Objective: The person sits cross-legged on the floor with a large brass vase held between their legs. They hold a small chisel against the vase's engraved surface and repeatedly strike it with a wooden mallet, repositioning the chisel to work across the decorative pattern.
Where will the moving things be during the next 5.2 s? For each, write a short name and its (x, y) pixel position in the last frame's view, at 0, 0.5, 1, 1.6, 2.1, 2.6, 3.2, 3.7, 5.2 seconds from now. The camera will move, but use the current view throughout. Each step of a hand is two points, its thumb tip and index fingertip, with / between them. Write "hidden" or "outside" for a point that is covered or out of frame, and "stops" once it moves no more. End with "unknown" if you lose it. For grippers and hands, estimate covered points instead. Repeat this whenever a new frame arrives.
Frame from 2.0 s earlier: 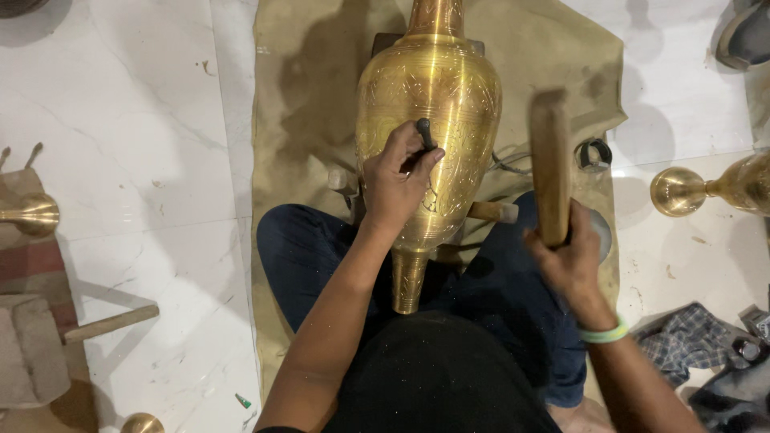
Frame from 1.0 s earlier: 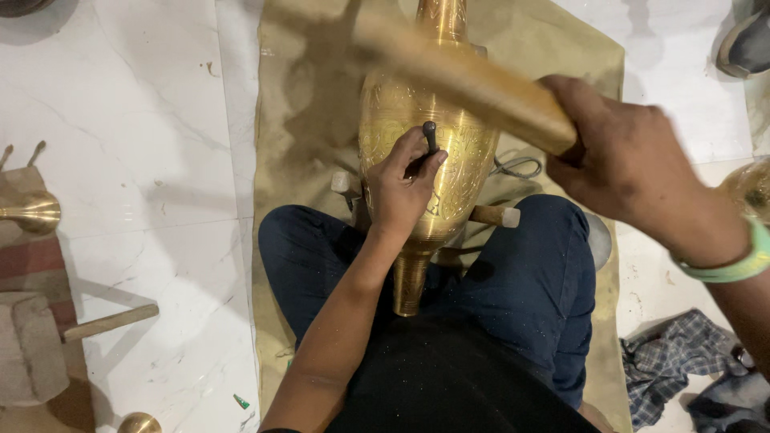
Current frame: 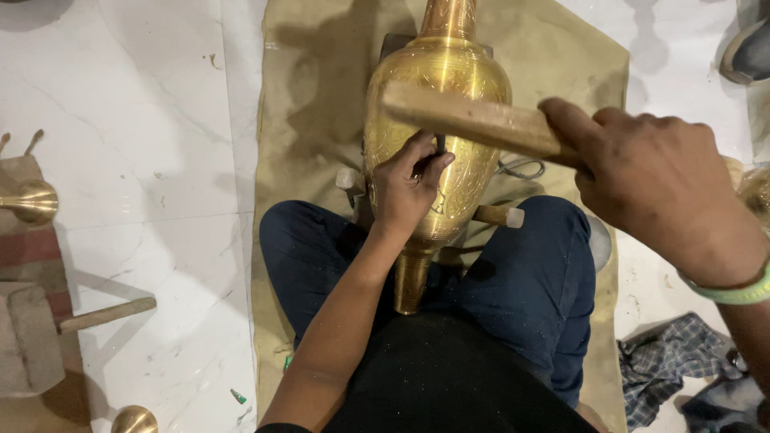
small dark metal chisel: (440, 144) (441, 140) (442, 140) (442, 144) (442, 146) (443, 146) (443, 147) (401, 118) (383, 121)
flat wooden mallet stick: (517, 130) hidden (504, 85) hidden hidden (505, 123) (512, 119) (601, 191) (591, 198)
left hand: (450, 155)/(432, 127) (452, 156)/(437, 123) (452, 157)/(438, 126) (452, 159)/(439, 131) (451, 164)/(437, 134) (452, 162)/(439, 133) (451, 162)/(441, 133) (424, 138)/(406, 99) (408, 138)/(397, 114)
right hand: (574, 152)/(556, 104) (558, 158)/(546, 97) (570, 156)/(551, 104) (544, 152)/(533, 94) (557, 161)/(549, 101) (563, 171)/(544, 120) (557, 184)/(552, 116) (547, 246)/(581, 220) (561, 248)/(605, 201)

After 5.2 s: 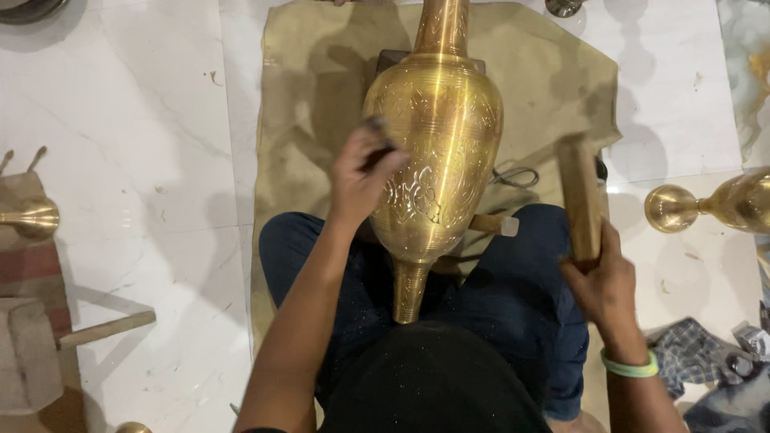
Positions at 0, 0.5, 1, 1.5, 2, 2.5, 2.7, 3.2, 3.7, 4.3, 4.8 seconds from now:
small dark metal chisel: (380, 133) (340, 247) hidden hidden hidden hidden hidden (397, 149) (411, 149) (414, 144) (420, 152)
flat wooden mallet stick: (582, 207) (587, 334) (585, 333) (582, 330) (582, 330) (582, 330) (582, 330) (630, 342) (555, 216) (484, 62) (474, 126)
left hand: (404, 150)/(393, 127) (353, 239)/(350, 225) (414, 255)/(386, 241) (437, 291)/(397, 238) (434, 299)/(412, 246) (406, 274)/(396, 254) (383, 263)/(389, 252) (418, 161)/(401, 132) (427, 164)/(411, 143) (430, 161)/(411, 130) (431, 163)/(415, 131)
right hand: (558, 255)/(600, 207) (587, 298)/(608, 288) (516, 96)/(459, 95) (496, 102)/(439, 97) (514, 111)/(464, 108) (524, 172)/(533, 145) (586, 254)/(618, 233) (651, 291)/(647, 280) (520, 256)/(544, 235) (519, 149)/(525, 85) (558, 154)/(535, 121)

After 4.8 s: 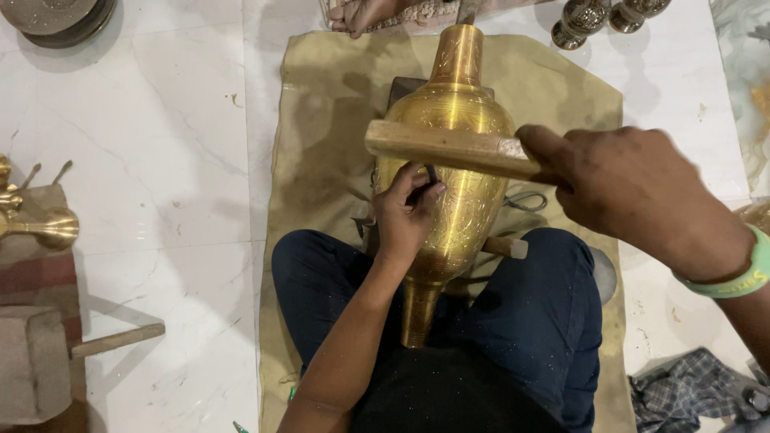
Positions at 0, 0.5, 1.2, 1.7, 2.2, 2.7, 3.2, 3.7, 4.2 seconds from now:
flat wooden mallet stick: (493, 155) (484, 136) (486, 161) (474, 145) (476, 167) (467, 153) (478, 129) (492, 125) (486, 140)
left hand: (442, 185)/(427, 154) (444, 186)/(429, 159) (445, 190)/(429, 162) (445, 190)/(430, 162) (447, 192)/(432, 165) (448, 197)/(437, 170) stops
right hand: (568, 180)/(544, 148) (546, 191)/(524, 124) (568, 183)/(538, 149) (547, 183)/(526, 130) (569, 207)/(539, 162) (537, 208)/(519, 137) (535, 209)/(540, 132) (535, 203)/(546, 132) (537, 209)/(538, 137)

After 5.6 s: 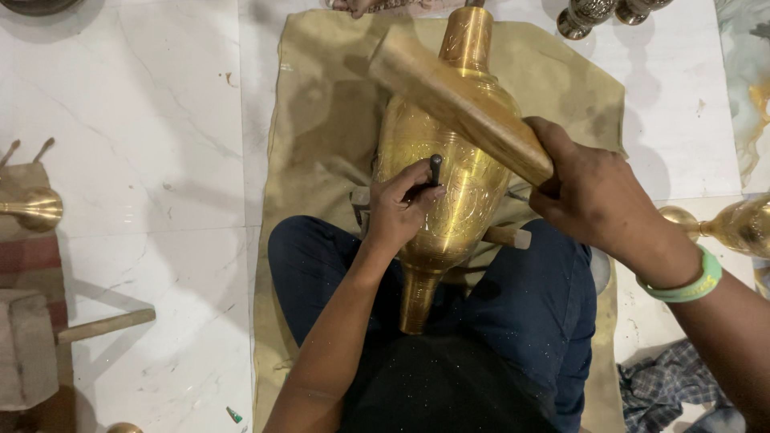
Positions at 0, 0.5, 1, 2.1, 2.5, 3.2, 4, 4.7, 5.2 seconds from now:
small dark metal chisel: (434, 171) (426, 177) (422, 179) (430, 179) (431, 179) (434, 183) (439, 156) stops
flat wooden mallet stick: (484, 123) (499, 156) (471, 153) (480, 123) (471, 157) (489, 171) (516, 160) (486, 132) (495, 139)
left hand: (442, 190)/(433, 161) (435, 194)/(423, 170) (436, 192)/(424, 176) (439, 197)/(430, 172) (442, 197)/(434, 170) (441, 198)/(433, 175) (447, 176)/(437, 141) stops
right hand: (533, 190)/(525, 117) (556, 206)/(542, 148) (538, 170)/(522, 134) (523, 185)/(519, 126) (536, 201)/(521, 150) (552, 214)/(537, 162) (548, 226)/(560, 165) (545, 178)/(525, 114) (567, 192)/(537, 127)

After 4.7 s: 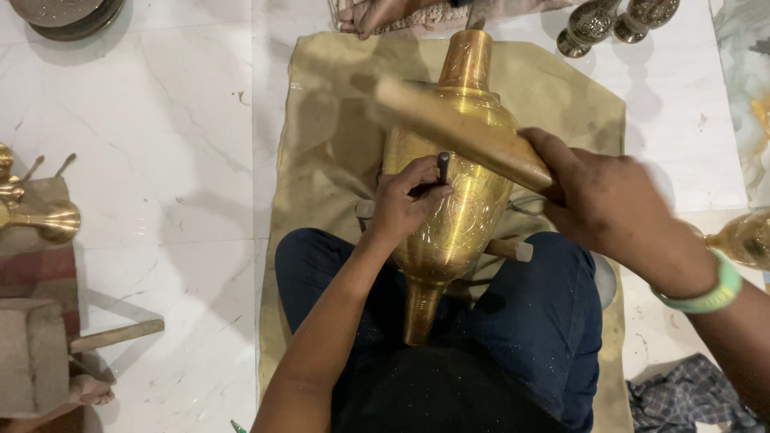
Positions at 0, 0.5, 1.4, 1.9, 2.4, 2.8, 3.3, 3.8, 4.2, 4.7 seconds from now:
flat wooden mallet stick: (487, 147) (497, 154) (496, 152) (495, 160) (514, 131) (508, 141) (494, 164) (526, 142) (530, 141) (500, 167)
right hand: (546, 191)/(525, 130) (570, 205)/(538, 142) (553, 201)/(538, 145) (559, 216)/(534, 155) (539, 210)/(548, 134) (535, 220)/(543, 144) (554, 221)/(538, 160) (539, 215)/(556, 139) (544, 223)/(562, 145) (556, 228)/(542, 163)

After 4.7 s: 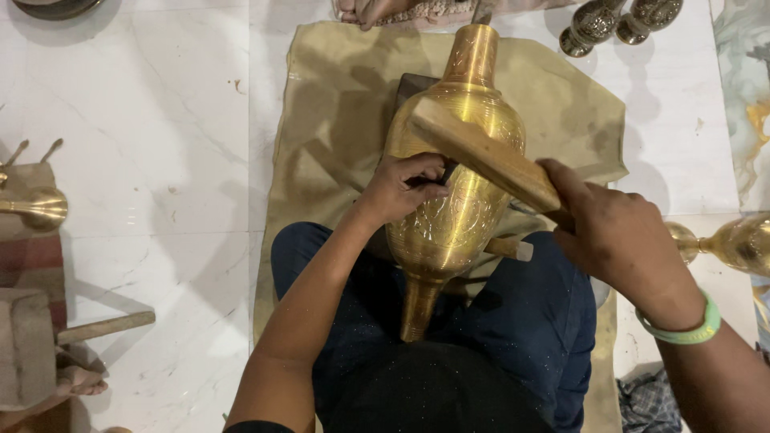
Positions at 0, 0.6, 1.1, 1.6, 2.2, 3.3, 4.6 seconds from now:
small dark metal chisel: (448, 171) (445, 174) (442, 175) (408, 203) (431, 215) (434, 226) (436, 229)
flat wooden mallet stick: (500, 166) (495, 164) (497, 171) (548, 232) (545, 221) (489, 216) (483, 220)
left hand: (451, 190)/(453, 155) (451, 189)/(456, 155) (451, 191)/(451, 163) (425, 220)/(415, 196) (447, 222)/(434, 201) (447, 220)/(437, 202) (450, 227)/(442, 210)
right hand: (554, 228)/(543, 162) (548, 226)/(536, 161) (548, 227)/(540, 162) (532, 285)/(559, 239) (521, 270)/(554, 239) (548, 234)/(522, 192) (539, 246)/(516, 201)

